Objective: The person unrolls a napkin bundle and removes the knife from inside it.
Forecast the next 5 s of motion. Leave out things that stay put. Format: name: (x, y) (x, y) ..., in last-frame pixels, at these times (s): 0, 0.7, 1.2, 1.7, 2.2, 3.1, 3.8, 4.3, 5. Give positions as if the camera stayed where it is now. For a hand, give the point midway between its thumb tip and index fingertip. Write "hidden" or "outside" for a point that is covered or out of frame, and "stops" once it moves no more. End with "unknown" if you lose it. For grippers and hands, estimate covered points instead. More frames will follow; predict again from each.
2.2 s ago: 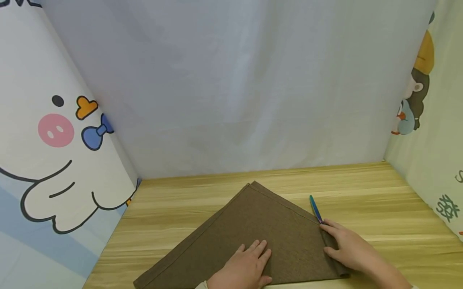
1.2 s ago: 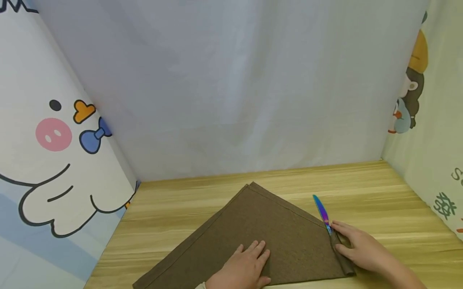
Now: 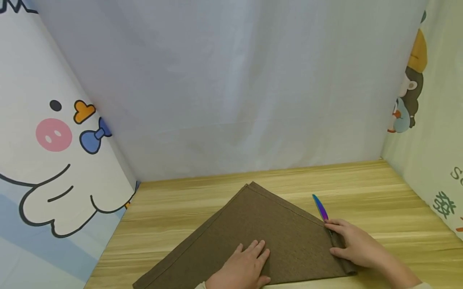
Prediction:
right hand: (317, 231) (326, 228) (326, 227) (315, 231) (313, 235) (327, 233) (317, 232) (318, 234) (326, 233)

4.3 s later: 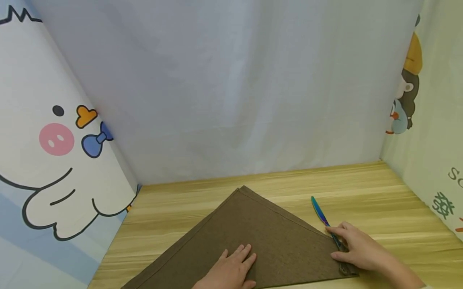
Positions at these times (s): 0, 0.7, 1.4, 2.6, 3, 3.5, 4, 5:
right hand: (317, 235) (326, 234) (326, 233) (351, 250) (343, 239) (319, 223) (321, 227) (320, 229)

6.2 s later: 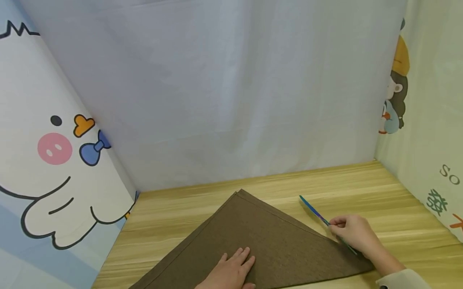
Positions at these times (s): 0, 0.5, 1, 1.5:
iridescent table knife: (328, 224) (330, 208) stops
right hand: (320, 222) (321, 205) stops

